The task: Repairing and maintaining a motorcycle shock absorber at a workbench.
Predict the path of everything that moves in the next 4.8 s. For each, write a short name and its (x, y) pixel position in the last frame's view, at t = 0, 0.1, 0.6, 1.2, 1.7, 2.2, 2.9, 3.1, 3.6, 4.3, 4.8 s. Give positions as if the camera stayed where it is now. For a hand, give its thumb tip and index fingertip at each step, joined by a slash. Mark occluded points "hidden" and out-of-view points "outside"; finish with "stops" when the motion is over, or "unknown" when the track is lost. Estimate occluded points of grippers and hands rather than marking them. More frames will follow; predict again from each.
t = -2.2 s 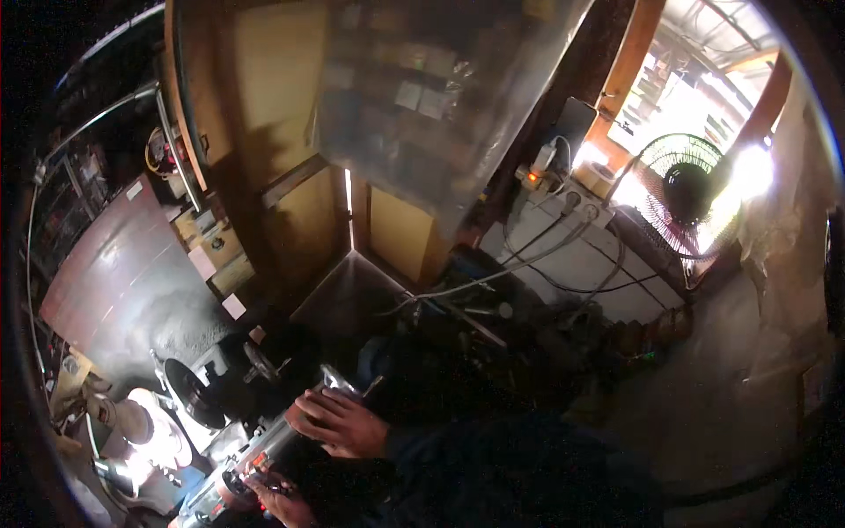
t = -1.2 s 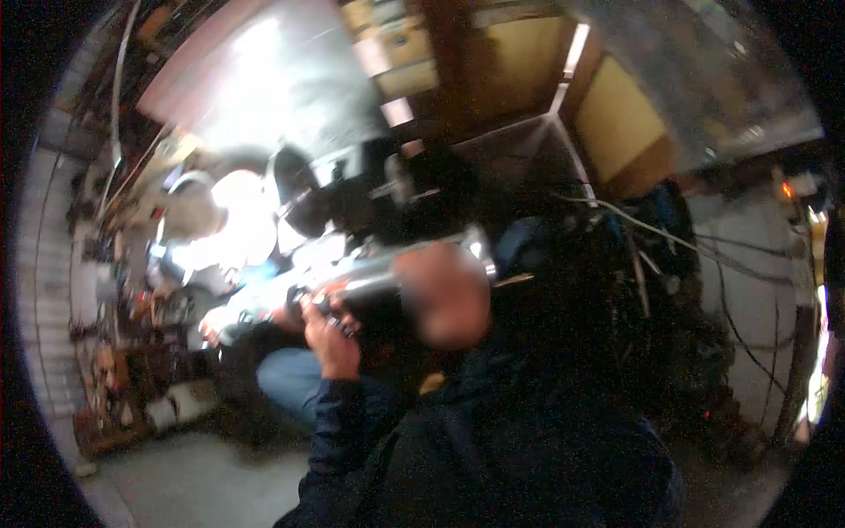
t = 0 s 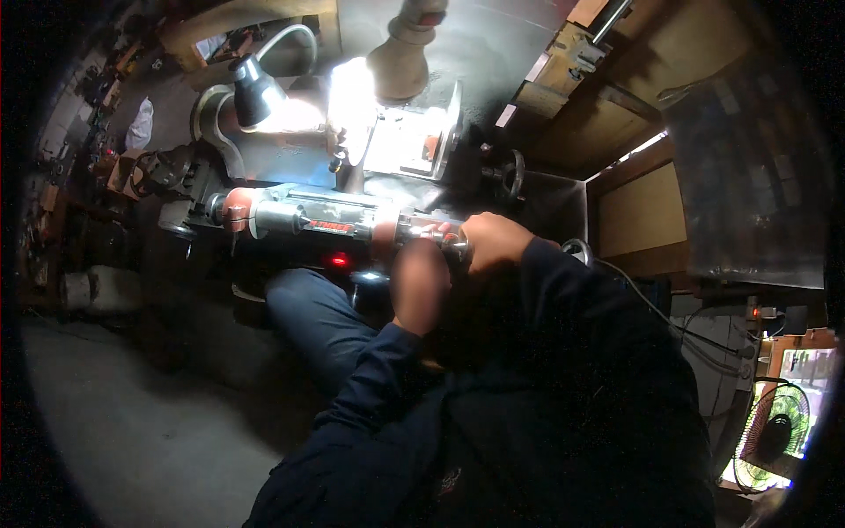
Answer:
polished steel cylinder with chuck: (469, 239) (468, 241) (457, 240) (459, 245) (451, 242) (454, 243) (449, 242) (451, 241) (478, 244) stops
left hand: (426, 234)/(444, 230) (428, 237)/(445, 232) (426, 246)/(432, 243) (404, 250)/(361, 219) (404, 250)/(366, 218) (403, 251)/(368, 218) (407, 251)/(362, 220) (407, 251)/(362, 219) (399, 251)/(356, 220) (401, 252)/(356, 222) (386, 261)/(357, 218)
right hand: (478, 268)/(470, 247) (464, 271)/(459, 243) (457, 263)/(453, 240) (490, 294)/(494, 244) (459, 257)/(457, 244) (459, 259)/(456, 242) (456, 263)/(458, 247) (457, 262)/(459, 245) (419, 311)/(417, 271) (542, 307)/(529, 316) (547, 300)/(548, 269)

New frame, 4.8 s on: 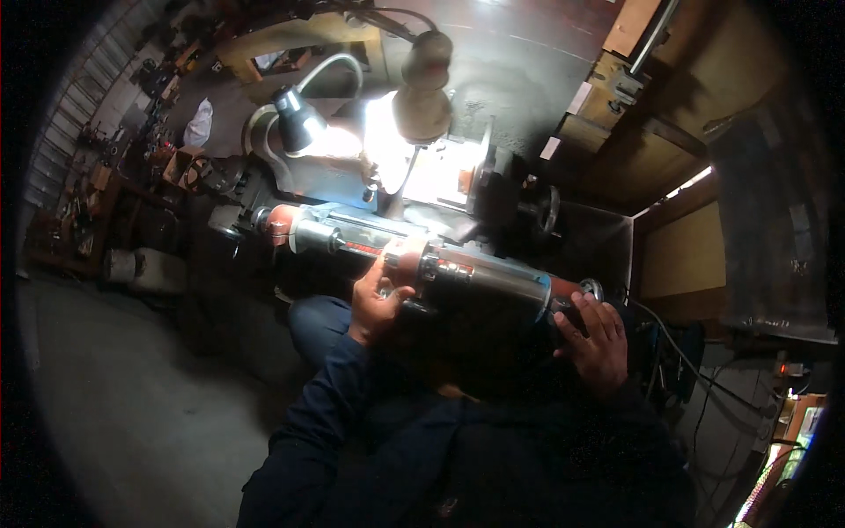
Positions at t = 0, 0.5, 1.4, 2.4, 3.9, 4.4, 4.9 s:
left hand: (412, 287)/(390, 243) (423, 297)/(404, 251) (392, 278)/(394, 252) (355, 228)/(364, 229) (298, 202)/(294, 201) (255, 251)/(247, 240) (238, 226)/(236, 229)
right hand: (565, 342)/(566, 312) (556, 350)/(560, 328) (550, 344)/(556, 318) (615, 367)/(624, 359) (615, 355)/(625, 347) (634, 366)/(645, 356) (644, 375)/(661, 367)

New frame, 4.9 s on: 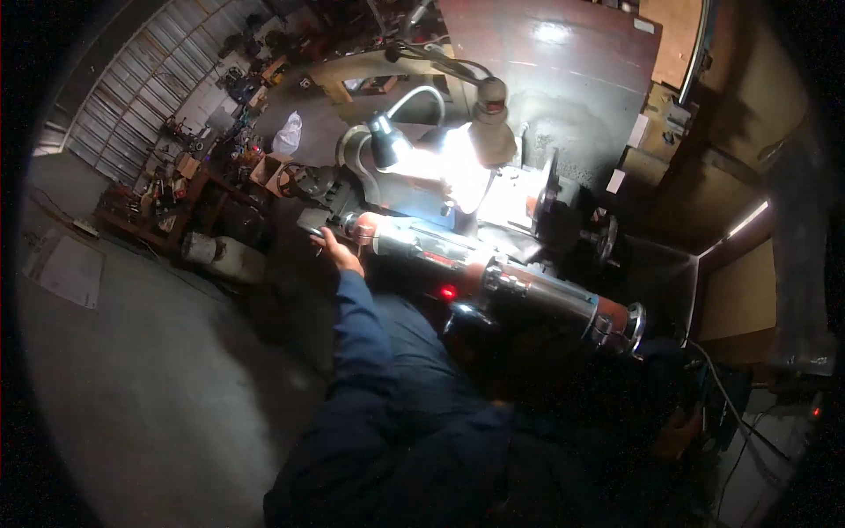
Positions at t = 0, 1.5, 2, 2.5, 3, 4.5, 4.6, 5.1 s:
green-handled hex key: hidden hidden hidden hidden (667, 436) (701, 408) (691, 409) (675, 429)
left hand: (317, 230)/(314, 233) (367, 236)/(371, 236) (330, 212)/(337, 202) (314, 218)/(314, 197) (295, 208)/(301, 203) (460, 279)/(457, 273) (426, 284)/(423, 278) (428, 260)/(428, 258)
right hand: (683, 409)/(701, 402) (667, 362)/(687, 349) (621, 429)/(626, 427) (642, 451)/(642, 450) (655, 444)/(662, 449) (684, 417)/(692, 407) (668, 420)/(676, 415) (669, 435)/(684, 439)

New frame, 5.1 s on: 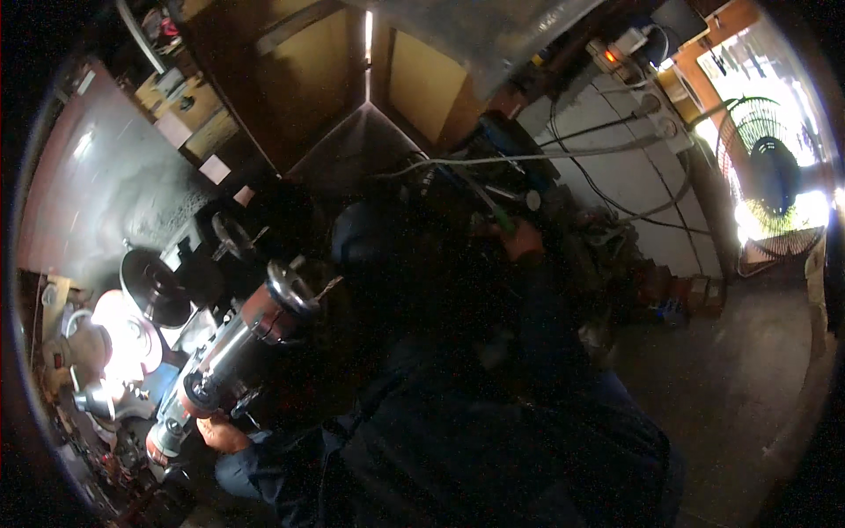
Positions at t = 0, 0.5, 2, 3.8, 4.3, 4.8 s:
green-handled hex key: (502, 219) (537, 262) hidden hidden hidden hidden
thin metal rod: hidden hidden (153, 366) (172, 352) (180, 342) (180, 352)
left hand: (195, 405)/(195, 401) (194, 418)/(195, 412) (213, 396)/(213, 394) stops
right hand: (502, 229)/(520, 214) (533, 270)/(548, 261) (151, 365)/(144, 356) (159, 354)/(154, 335) (162, 342)/(158, 324) (159, 350)/(155, 332)

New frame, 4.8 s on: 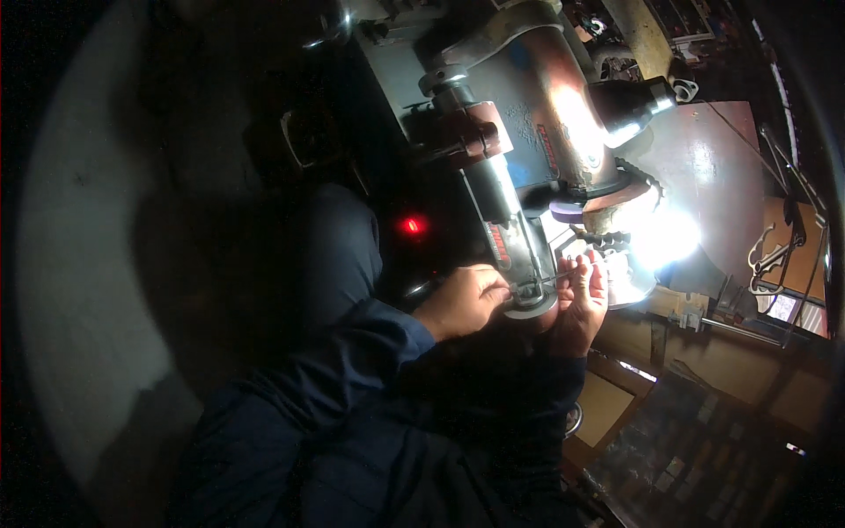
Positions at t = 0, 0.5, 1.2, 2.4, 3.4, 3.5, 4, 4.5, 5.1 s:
thin metal rod: (560, 276) (582, 278) (589, 317) hidden hidden hidden hidden hidden hidden
left hand: (508, 293)/(506, 293) (506, 288)/(502, 287) (510, 301)/(497, 303) (456, 197)/(458, 194) (327, 38)/(359, 46) (357, 35)/(368, 42) (439, 76)/(439, 76) (409, 35)/(421, 42) (476, 56)/(487, 54)
right hand: (585, 268)/(588, 252) (584, 275)/(581, 266) (604, 310)/(604, 299) (472, 463)/(469, 463) (560, 469)/(562, 462) (595, 458)/(606, 442) (512, 271)/(527, 244) (507, 273)/(524, 251) (514, 287)/(532, 276)

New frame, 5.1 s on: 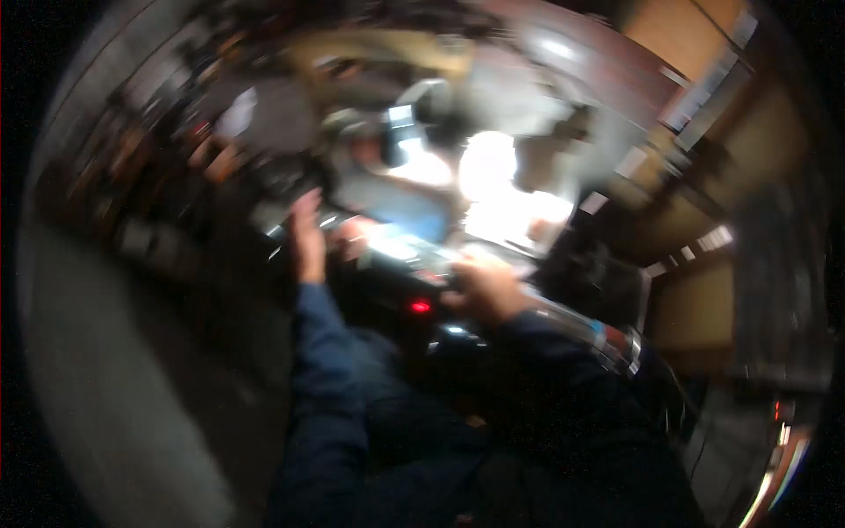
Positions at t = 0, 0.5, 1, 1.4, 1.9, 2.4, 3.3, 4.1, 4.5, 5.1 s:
green-handled hex key: hidden hidden (612, 447) (592, 445) (654, 447) (710, 343) (683, 404) (348, 230) (315, 250) (292, 275)
left hand: (311, 209)/(319, 196) (301, 258)/(286, 249) (280, 233)/(287, 246) (303, 236)/(311, 246) (268, 251)/(277, 254) (299, 220)/(317, 207) (296, 221)/(314, 221) (335, 196)/(354, 215) (339, 199)/(352, 206) (328, 220)/(343, 225)
right hand: (453, 298)/(459, 280) (576, 394)/(597, 370) (617, 462)/(631, 463) (579, 470)/(587, 471) (643, 446)/(654, 447) (725, 331)/(717, 307) (695, 396)/(684, 393) (331, 190)/(340, 227) (277, 227)/(312, 252) (239, 273)/(269, 283)

